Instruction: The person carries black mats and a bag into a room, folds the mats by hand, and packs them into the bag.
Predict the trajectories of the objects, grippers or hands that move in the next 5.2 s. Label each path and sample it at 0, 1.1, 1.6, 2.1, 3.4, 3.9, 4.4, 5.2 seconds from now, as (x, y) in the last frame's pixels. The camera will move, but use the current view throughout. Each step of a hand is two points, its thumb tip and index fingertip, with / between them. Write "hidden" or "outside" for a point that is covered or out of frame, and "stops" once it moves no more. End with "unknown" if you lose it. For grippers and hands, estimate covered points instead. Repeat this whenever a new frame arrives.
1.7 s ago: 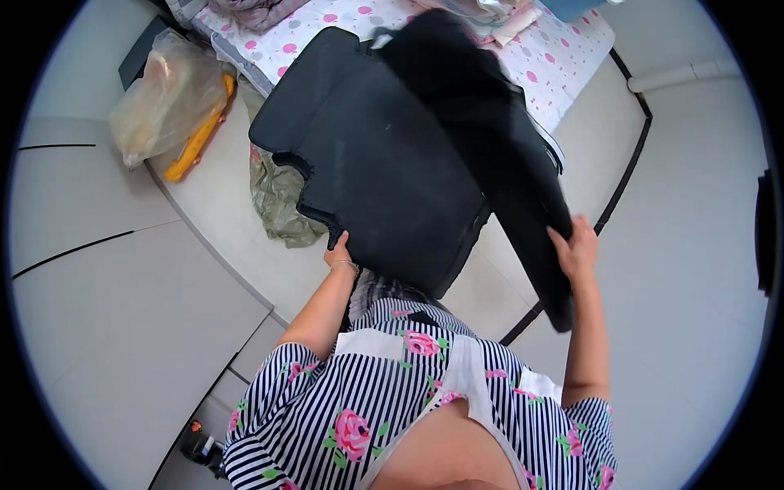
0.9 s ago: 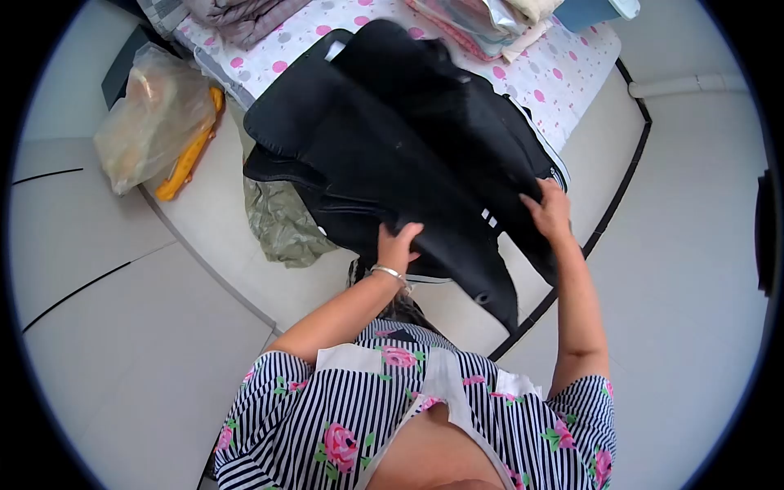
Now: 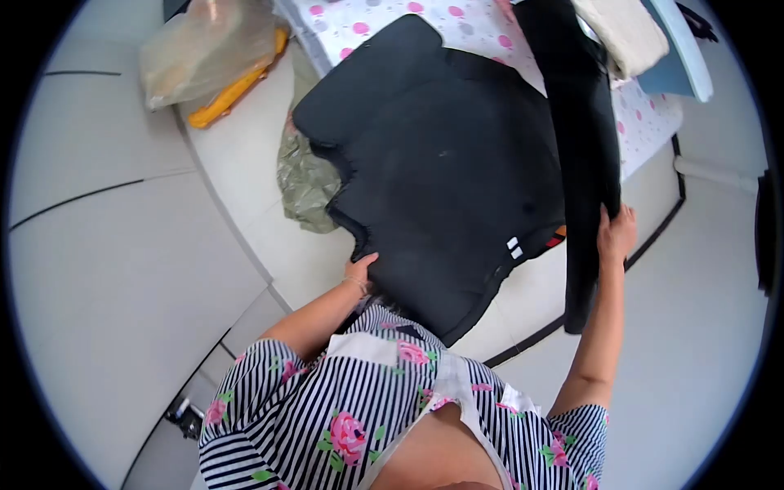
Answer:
green woven plastic bag: (304, 184) (304, 184) (304, 184) (335, 177) (312, 212) (289, 211) (309, 218) (317, 232)
black mat with red, yellow and blue stripes: (586, 141) (526, 81) stops
large black mat with white tabs: (435, 178) (435, 173) (471, 169) (511, 151) (514, 154) (464, 146) (472, 149) (480, 147)
left hand: (375, 254)/(371, 252) (406, 272)/(395, 263) (423, 228)/(421, 215) (328, 207)/(302, 219) (358, 248)/(347, 241) (309, 288)/(310, 280) (347, 208)/(328, 195) (363, 314)/(373, 311)
right hand: (605, 207)/(614, 199) (433, 320)/(454, 256) (530, 228)/(537, 218) (572, 205)/(581, 200) (558, 193)/(571, 187) (511, 192)/(519, 181) (510, 191)/(520, 183) (513, 184)/(526, 178)

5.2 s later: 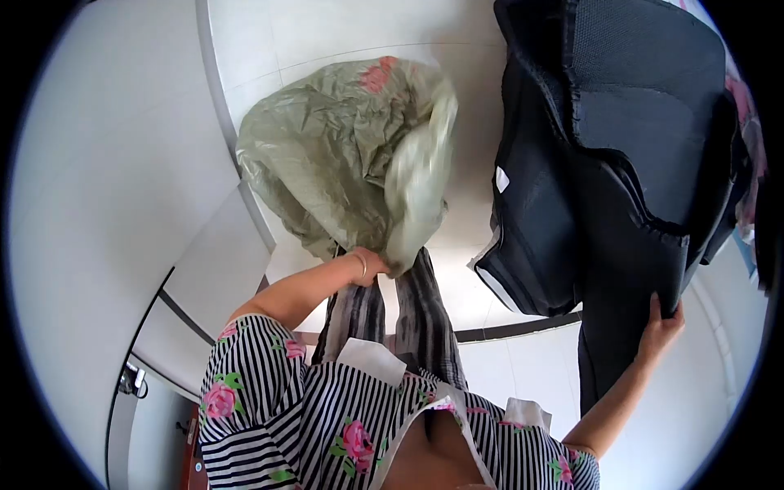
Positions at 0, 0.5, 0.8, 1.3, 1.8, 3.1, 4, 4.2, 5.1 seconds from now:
green woven plastic bag: (349, 153) (378, 150) (373, 137) (500, 149) (597, 210) (441, 427) (446, 485) (449, 457) (468, 167)
large black mat with white tabs: (637, 184) (615, 178) (637, 187) (638, 170) (668, 163) (641, 182) stops
left hand: (369, 277)/(381, 273) (390, 159)/(367, 186) (359, 150)/(348, 157) (460, 193)/(416, 136) (553, 273)/(530, 241) (181, 444)/(129, 441) (232, 369)/(222, 361) (185, 335)/(197, 307) (120, 306)/(154, 250)
right hand: (659, 293)/(667, 290) (656, 294)/(664, 293) (655, 290)/(662, 288) (611, 311)/(623, 293) (690, 269)/(698, 259) unknown

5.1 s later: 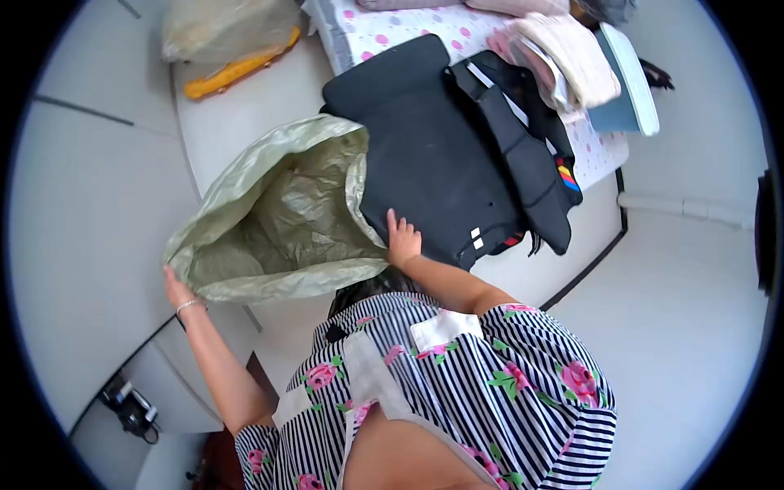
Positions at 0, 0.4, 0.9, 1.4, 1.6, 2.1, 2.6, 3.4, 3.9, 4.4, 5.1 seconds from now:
green woven plastic bag: (282, 214) (257, 225) (241, 242) (272, 221) (277, 234) (277, 234) (277, 234) (277, 234) (277, 234) (281, 243) (271, 237)
large black mat with white tabs: (429, 159) (420, 161) (403, 147) (406, 165) (392, 188) (397, 199) (375, 225) (381, 240) (349, 202) (357, 187) (380, 205)
left hand: (164, 265)/(178, 258) (120, 286)/(134, 284) (118, 309)/(129, 309) (299, 210)/(300, 212) (256, 170)/(304, 186) (296, 235)/(308, 246) (308, 283)/(313, 289) (313, 304)/(320, 307) (363, 265)/(364, 268) (367, 254)/(366, 261) (262, 207)/(272, 209)
right hand: (390, 246)/(394, 210) (385, 253)/(392, 227) (454, 202)/(460, 186) (434, 279)/(435, 270) (417, 316)/(413, 306) (414, 308)/(407, 297) (427, 194)/(448, 166) (451, 211)/(458, 211) (373, 301)/(407, 260) (410, 277)/(422, 255) (471, 293)/(474, 276)

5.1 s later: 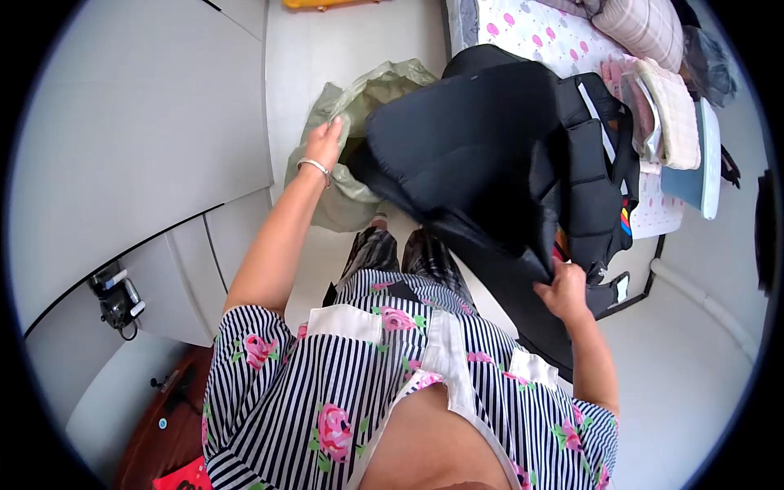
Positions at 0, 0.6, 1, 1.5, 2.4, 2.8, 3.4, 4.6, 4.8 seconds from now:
green woven plastic bag: (343, 153) (321, 141) (318, 136) (390, 101) (405, 93) (423, 115) (587, 216) (312, 173) (304, 174)
large black mat with white tabs: (466, 165) (417, 171) (411, 177) (431, 196) (470, 205) (482, 226) hidden (392, 139) (385, 131)
left hand: (337, 118)/(344, 126) (356, 118)/(361, 123) (409, 68)/(407, 63) (421, 138)/(417, 126) (304, 140)/(313, 124) (482, 186)/(505, 155) (586, 277)/(594, 249) (253, 182)/(285, 165) (253, 178)/(279, 162)
right hand: (541, 287)/(549, 271) (490, 248)/(493, 232) (466, 242)/(468, 226) (471, 221)/(475, 207) (481, 154)/(486, 122) (467, 143)/(473, 111) (395, 154)/(410, 115) (443, 166)/(453, 164) (422, 142)/(433, 140)

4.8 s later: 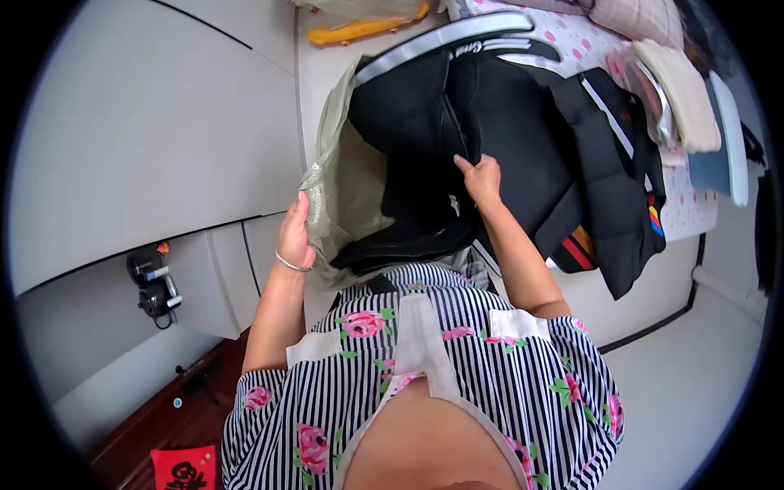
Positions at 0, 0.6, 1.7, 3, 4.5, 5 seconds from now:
green woven plastic bag: (345, 190) (373, 177) (394, 165) (405, 176) (437, 122) (355, 116)
large black mat with white tabs: (423, 153) (443, 153) (447, 157) (461, 151) (485, 39) (428, 13)
left hand: (299, 194)/(323, 181) (338, 186)/(362, 180) (376, 179)/(381, 164) (359, 191)/(348, 181) (377, 123)/(380, 127) (245, 116)/(251, 126)
right hand: (458, 160)/(468, 159) (482, 158)/(490, 161) (424, 88)/(443, 82) (525, 173)/(538, 165) (563, 202)/(584, 198) (527, 204)/(567, 211)

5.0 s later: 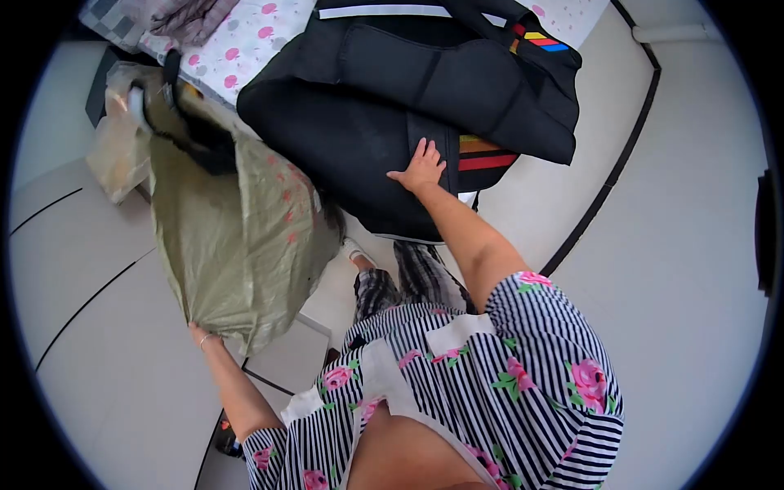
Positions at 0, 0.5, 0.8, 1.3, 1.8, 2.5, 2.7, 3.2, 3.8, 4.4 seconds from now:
green woven plastic bag: (239, 239) (239, 247) (259, 236) (226, 227) stops
black mat with red, yellow and blue stripes: (447, 73) (447, 73) (441, 63) (499, 62) (587, 89) (579, 153) (590, 159) (549, 141) (582, 142) (351, 147)
large black mat with white tabs: (196, 129) (147, 161) (197, 118) (218, 131) stops
black mat with orange and red stripes: (368, 153) (368, 153) (368, 153) (368, 153) (365, 133) (387, 158) (373, 145) (352, 156) stops
left hand: (188, 320)/(197, 317) (208, 327)/(220, 326) (219, 316)/(226, 317) (294, 220)/(271, 196) (404, 182)/(401, 176) (391, 63)/(404, 51) (485, 159)/(469, 156) (381, 191)/(378, 189) (311, 165)/(315, 171) (260, 205)/(278, 207)
right hand: (391, 174)/(426, 141) (433, 135)/(463, 107) (496, 69)/(535, 55) (607, 93)/(614, 89) (685, 156)/(687, 152) (680, 225)/(683, 216) (698, 208)/(701, 206) (681, 239)/(689, 238) unknown

